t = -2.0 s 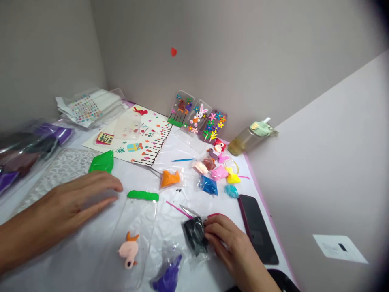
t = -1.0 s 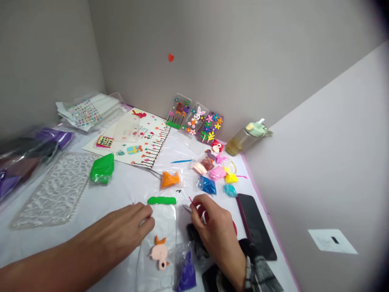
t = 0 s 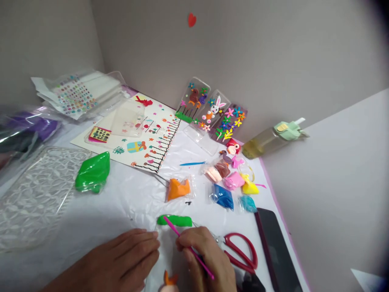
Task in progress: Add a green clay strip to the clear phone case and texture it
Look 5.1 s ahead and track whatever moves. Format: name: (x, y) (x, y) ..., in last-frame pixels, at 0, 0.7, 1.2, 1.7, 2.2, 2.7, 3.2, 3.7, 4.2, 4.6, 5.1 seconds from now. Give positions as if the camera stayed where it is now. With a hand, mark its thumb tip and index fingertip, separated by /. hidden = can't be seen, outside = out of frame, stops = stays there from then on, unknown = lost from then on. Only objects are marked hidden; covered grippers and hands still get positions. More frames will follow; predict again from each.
clear phone case with clay duck and green strip: (170, 261) (169, 265) (170, 267) (171, 270) (171, 272) (170, 281) (170, 275) (166, 272) (165, 269) stops
thin pink clay stick tool: (189, 247) (181, 262) (189, 249) (248, 226) (225, 229) stops
pink flat-tipped sculpting tool: (260, 185) (260, 185) (260, 185) (260, 185) (260, 185) (274, 202) (314, 248) (193, 254) (178, 256) (175, 256) (173, 257)
left hand: (152, 271)/(162, 257) (151, 276)/(161, 263) (150, 274)/(161, 265) (146, 269)/(160, 262) (137, 267)/(156, 261) (149, 281)/(158, 266) (145, 271)/(160, 263) (146, 276)/(160, 263) (149, 279)/(159, 264) stops
right hand: (186, 249)/(177, 250) (175, 258)/(169, 262) (188, 249)/(184, 257) (245, 227)/(238, 223) (258, 228)/(247, 223) (267, 193)/(261, 195) (276, 234)/(274, 237) (175, 245)/(169, 251) (166, 246)/(157, 248) (165, 249)/(155, 248) (163, 245)/(155, 249)

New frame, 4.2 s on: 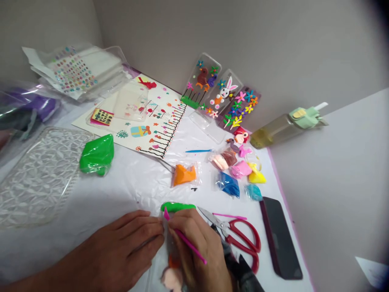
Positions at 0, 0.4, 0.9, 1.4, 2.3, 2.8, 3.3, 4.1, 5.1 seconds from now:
pink flat-tipped sculpting tool: (185, 238) (182, 238) (179, 239) (178, 239) (183, 243) (180, 242) (177, 242) (181, 243) (177, 242)
left hand: (156, 257)/(166, 244) (157, 253)/(166, 244) (157, 255)/(166, 242) (156, 257)/(166, 244) (152, 255)/(166, 244) (146, 255)/(171, 243) (144, 255)/(170, 243) stops

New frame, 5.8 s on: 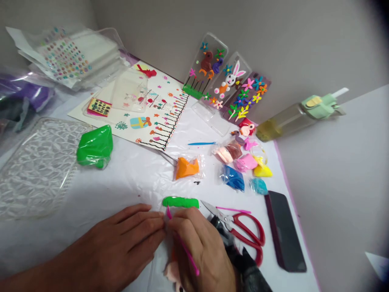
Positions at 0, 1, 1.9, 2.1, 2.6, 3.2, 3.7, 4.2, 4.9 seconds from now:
pink flat-tipped sculpting tool: (182, 242) (182, 236) (188, 240) (194, 239) (189, 235) (183, 233) (183, 233) (194, 238) (186, 234)
right hand: (174, 231)/(166, 228) (176, 226)/(169, 230) (179, 232)/(173, 238) (184, 229)/(175, 235) (181, 226)/(172, 225) (180, 222)/(171, 226) (180, 223)/(172, 228) (185, 223)/(176, 225) (179, 225)/(170, 225)

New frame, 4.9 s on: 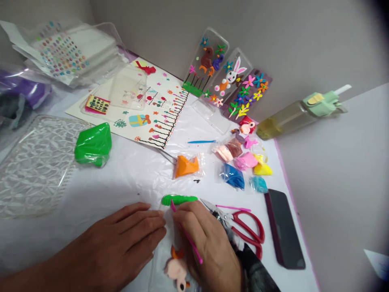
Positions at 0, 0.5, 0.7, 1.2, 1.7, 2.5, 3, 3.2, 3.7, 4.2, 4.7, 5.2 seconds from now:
pink flat-tipped sculpting tool: (186, 232) (186, 232) (186, 230) (190, 231) (186, 231) (208, 228) (191, 231) (190, 230) (186, 226) (184, 229) (195, 232) (189, 229)
left hand: (145, 241)/(173, 236) (156, 248)/(167, 236) (154, 247)/(167, 236) (157, 247)/(168, 236) (153, 241)/(169, 235) (144, 238)/(166, 235) (149, 236)/(166, 235) (147, 237)/(167, 236) (156, 242)/(169, 233) (158, 246)/(169, 233) stops
right hand: (178, 223)/(170, 223) (180, 225)/(173, 230) (182, 226)/(174, 231) (181, 222)/(172, 229) (178, 226)/(171, 237) (192, 215)/(185, 223) (185, 220)/(174, 222) (184, 220)/(171, 222) (182, 220)/(171, 222) (180, 221)/(170, 224) (187, 222)/(176, 226) (183, 220)/(173, 221)

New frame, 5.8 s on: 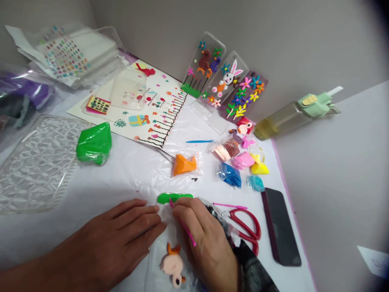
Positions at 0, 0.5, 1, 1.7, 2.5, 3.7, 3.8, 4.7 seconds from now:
clear phone case with clay duck and green strip: (173, 241) (173, 241) (173, 241) (174, 242) (173, 242) (173, 241) (173, 241) (171, 254)
pink flat-tipped sculpting tool: (183, 224) (181, 225) (193, 224) (185, 222) (184, 228) (184, 224) (184, 224) (205, 219)
left hand: (156, 239)/(168, 229) (157, 241)/(168, 229) (157, 245)/(166, 232) (158, 241)/(168, 230) (154, 244)/(167, 232) (155, 244)/(167, 231) (155, 244)/(168, 232) (149, 242)/(164, 237)
right hand: (179, 215)/(168, 218) (179, 218)/(169, 222) (186, 216)/(175, 219) (182, 215)/(170, 215) (183, 221)/(172, 225) (182, 218)/(171, 217) (182, 217)/(170, 217) (190, 222)/(189, 231)

